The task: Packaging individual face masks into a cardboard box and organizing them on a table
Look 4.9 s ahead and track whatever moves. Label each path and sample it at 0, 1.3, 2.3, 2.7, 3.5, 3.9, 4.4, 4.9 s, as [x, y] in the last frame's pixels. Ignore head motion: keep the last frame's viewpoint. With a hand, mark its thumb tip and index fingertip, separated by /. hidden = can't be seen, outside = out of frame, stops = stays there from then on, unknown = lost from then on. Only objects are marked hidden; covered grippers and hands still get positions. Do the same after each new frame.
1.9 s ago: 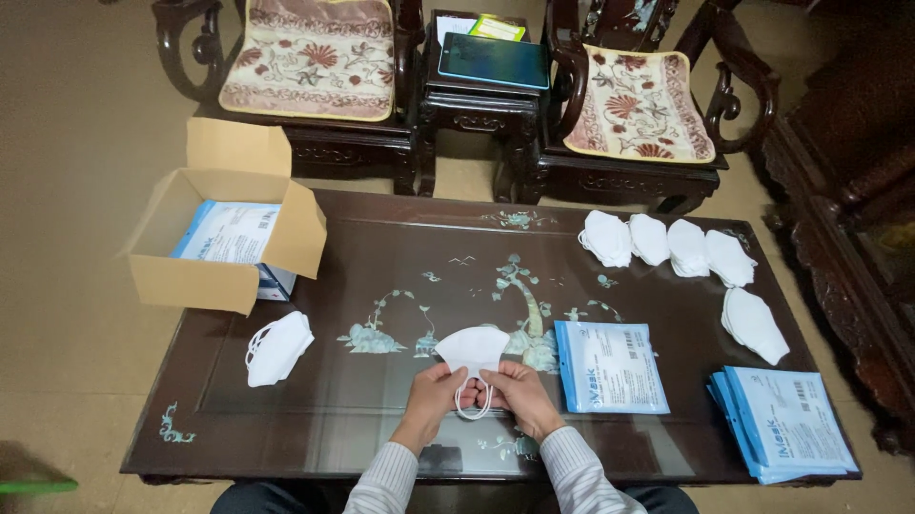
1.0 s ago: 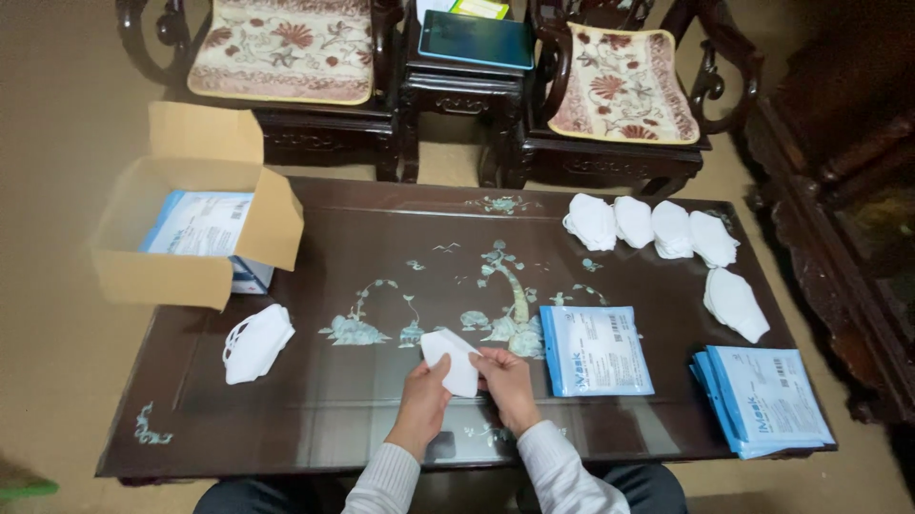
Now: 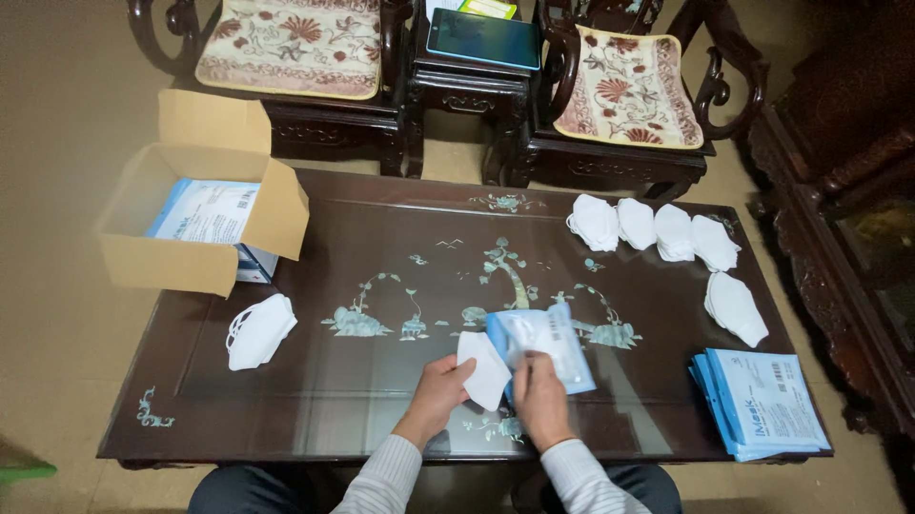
blue and white mask pouch: [542, 350] [490, 360] [491, 360] [518, 351] [584, 349] stops
white folded face mask: [262, 331] [262, 331] [262, 331] [262, 331] [267, 323] [266, 324] [277, 318] [470, 348]
left hand: [474, 361]/[483, 361] [482, 353]/[483, 354] [471, 356]/[459, 369] [411, 350]/[408, 339] [261, 348]/[237, 335] [264, 349]/[230, 333] [263, 345]/[264, 333] [445, 351]/[451, 347]
right hand: [520, 364]/[525, 360] [490, 366]/[504, 329] [482, 370]/[490, 334] [504, 354]/[520, 324] [577, 348]/[591, 325] [577, 349]/[590, 327] [575, 352]/[588, 328] [553, 341]/[548, 323]

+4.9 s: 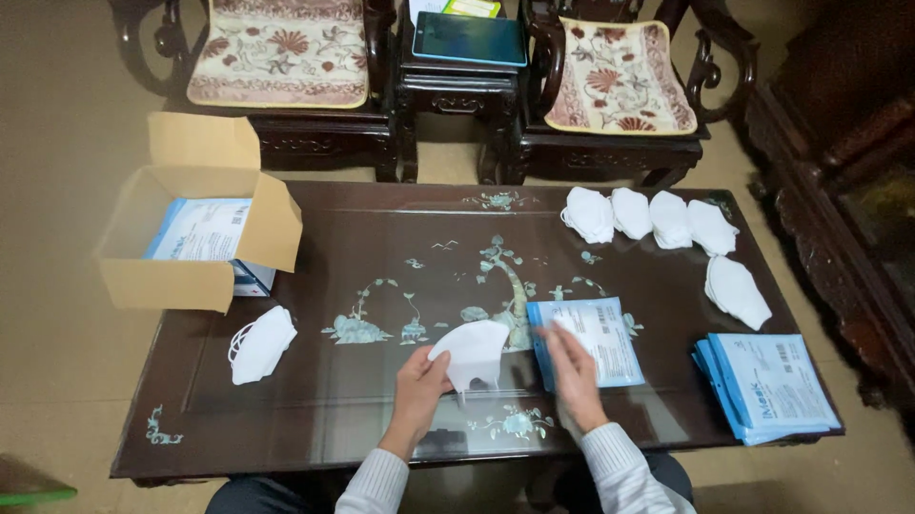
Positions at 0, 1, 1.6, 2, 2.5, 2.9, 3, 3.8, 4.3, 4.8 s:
blue and white mask pouch: [585, 344] [585, 344] [585, 344] [582, 344] [549, 345] [487, 355] stops
white folded face mask: [470, 351] [456, 344] [456, 360] [453, 364] [467, 370] [452, 365] hidden hidden hidden hidden
left hand: [446, 356]/[452, 351] [451, 367]/[453, 362] [448, 354]/[452, 350] [446, 357]/[453, 354] [455, 360]/[461, 356] [449, 359]/[448, 373] [440, 352]/[455, 359] [473, 350]/[473, 347] [464, 352]/[468, 347] [461, 354]/[446, 370]
right hand: [553, 339]/[547, 321] [467, 365]/[462, 366] [472, 358]/[474, 349] [537, 351]/[561, 336] [531, 363]/[535, 359] [466, 375]/[471, 373] [456, 378]/[465, 366] [482, 364]/[496, 326] [480, 367]/[487, 328] [476, 368]/[485, 330]

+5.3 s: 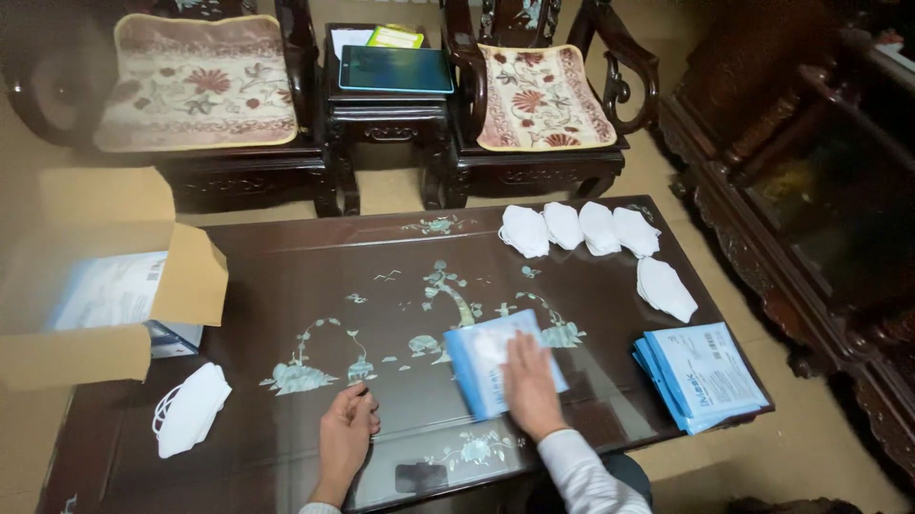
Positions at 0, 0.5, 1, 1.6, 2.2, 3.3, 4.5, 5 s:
blue and white mask pouch: [503, 363] [534, 356] [533, 358] [533, 358] [533, 358] [533, 358] [532, 357] [474, 373]
white folded face mask: [193, 408] [193, 408] [198, 401] [200, 405] [405, 387] [403, 372] [410, 397] [431, 400]
left hand: [368, 399]/[368, 388] [271, 402]/[271, 390] [200, 432]/[161, 426] [190, 428]/[181, 436] [384, 392]/[389, 394] [397, 396]/[403, 390] [405, 389]/[410, 389] [425, 394]/[434, 403]
right hand: [501, 367]/[510, 340] [531, 360]/[540, 333] [532, 360]/[543, 334] [529, 362]/[540, 335] [422, 389]/[410, 384] [417, 394]/[408, 392] [493, 373]/[515, 355] [458, 393]/[462, 389]

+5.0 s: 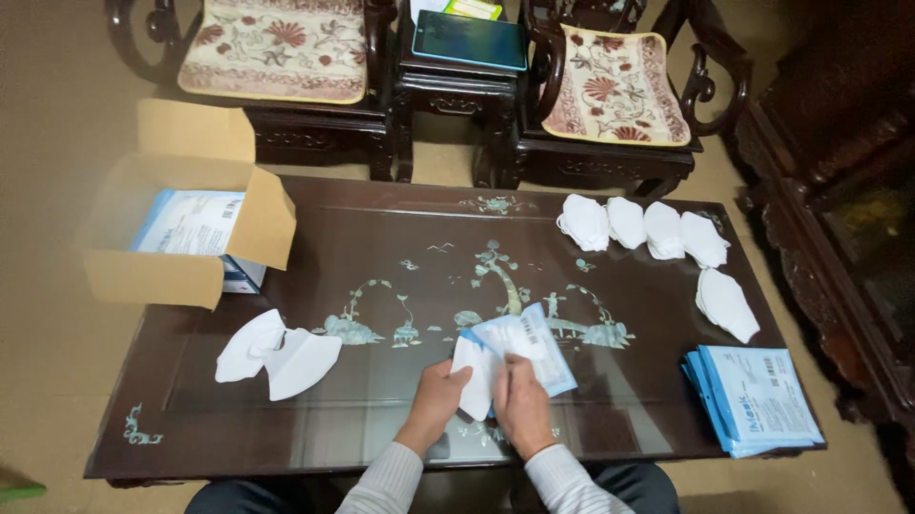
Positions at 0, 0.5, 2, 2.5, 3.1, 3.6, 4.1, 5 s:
blue and white mask pouch: [520, 356] [483, 364] [489, 365] [525, 355] [586, 351] stops
white folded face mask: [476, 374] [444, 371] hidden hidden hidden hidden hidden hidden
white folded face mask: [303, 361] [303, 361] [303, 361] [303, 361] [306, 353] [303, 346] [438, 363] [441, 347]
left hand: [471, 367]/[478, 377] [425, 341]/[462, 354] [468, 357]/[472, 360] [423, 369]/[418, 355] [313, 387]/[291, 360] [287, 383]/[300, 355] [413, 368]/[417, 333] [435, 359]/[440, 357]
right hand: [501, 372]/[505, 369] [487, 361]/[492, 341] [482, 372]/[491, 335] [514, 358]/[521, 329] [578, 350]/[588, 328] [578, 351]/[588, 328] [475, 355]/[454, 332] [449, 358]/[449, 361]

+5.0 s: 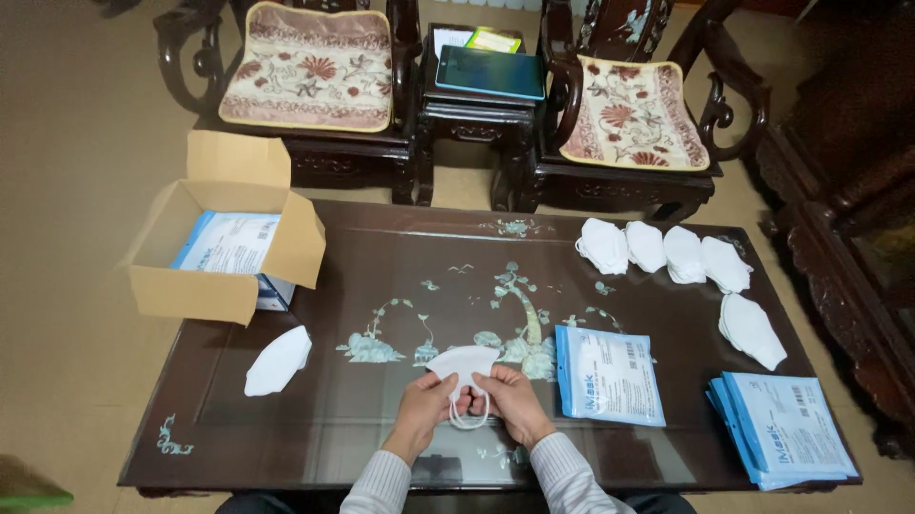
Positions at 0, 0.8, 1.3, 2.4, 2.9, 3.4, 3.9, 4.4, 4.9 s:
blue and white mask pouch: [609, 376] [609, 376] [610, 373] [508, 383] [503, 382] [507, 383] [505, 382] [536, 375] [590, 372]
white folded face mask: [463, 366] [462, 394] [459, 384] [471, 385] hidden hidden hidden hidden hidden
left hand: [458, 377]/[462, 375] [429, 362]/[456, 361] [458, 376]/[457, 373] [472, 383]/[479, 390] [477, 356]/[508, 359] [490, 379]/[487, 385] [489, 376]/[491, 379] [446, 379]/[442, 367] [366, 368]/[368, 358]
right hand: [472, 377]/[472, 379] [477, 384]/[477, 377] [560, 362]/[577, 347] [484, 400]/[489, 397] [507, 383]/[523, 344] [503, 390]/[511, 351] [500, 390]/[507, 352] [524, 378]/[540, 345] [584, 369]/[598, 345]

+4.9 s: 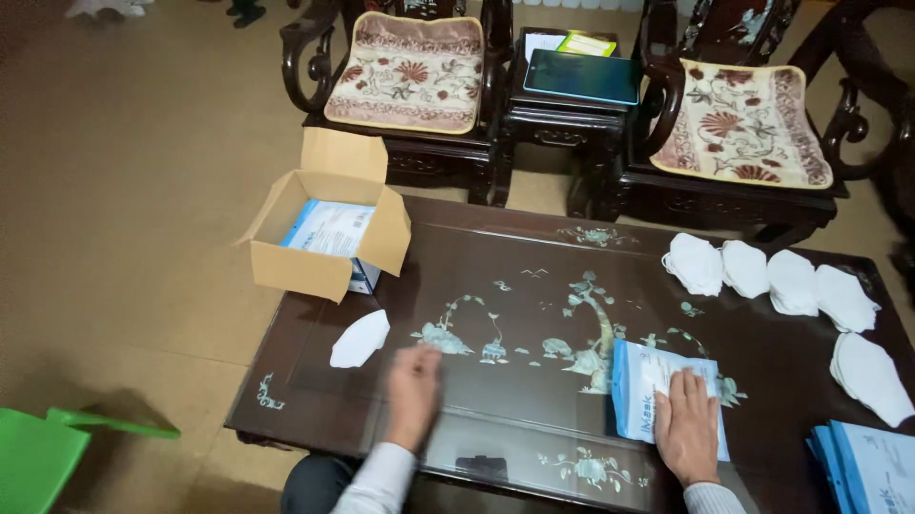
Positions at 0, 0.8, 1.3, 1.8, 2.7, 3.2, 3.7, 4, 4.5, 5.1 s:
blue and white mask pouch: [668, 398] [667, 399] [667, 399] [667, 399] [667, 399] [667, 399] [666, 400] [651, 396] [568, 397] [567, 396]
white folded face mask: [360, 338] [416, 345] [551, 383] [531, 365] [537, 397] [525, 383] [527, 387] [542, 395] [529, 388] hidden
left hand: [436, 359]/[438, 350] [393, 359]/[395, 353] [527, 384]/[534, 382] [525, 377]/[527, 382] [524, 398]/[525, 395] [525, 376]/[530, 375] [525, 381]/[530, 379] [535, 387]/[542, 385] [538, 391]/[546, 395] [554, 367]/[579, 371]
right hand: [660, 395]/[679, 371] [659, 399]/[677, 373] [587, 384]/[577, 364] [540, 382]/[536, 388] [559, 398]/[541, 386] [547, 384]/[545, 380] [616, 395]/[638, 388] [628, 398]/[635, 398] [541, 409]/[546, 418] [567, 399]/[590, 361]

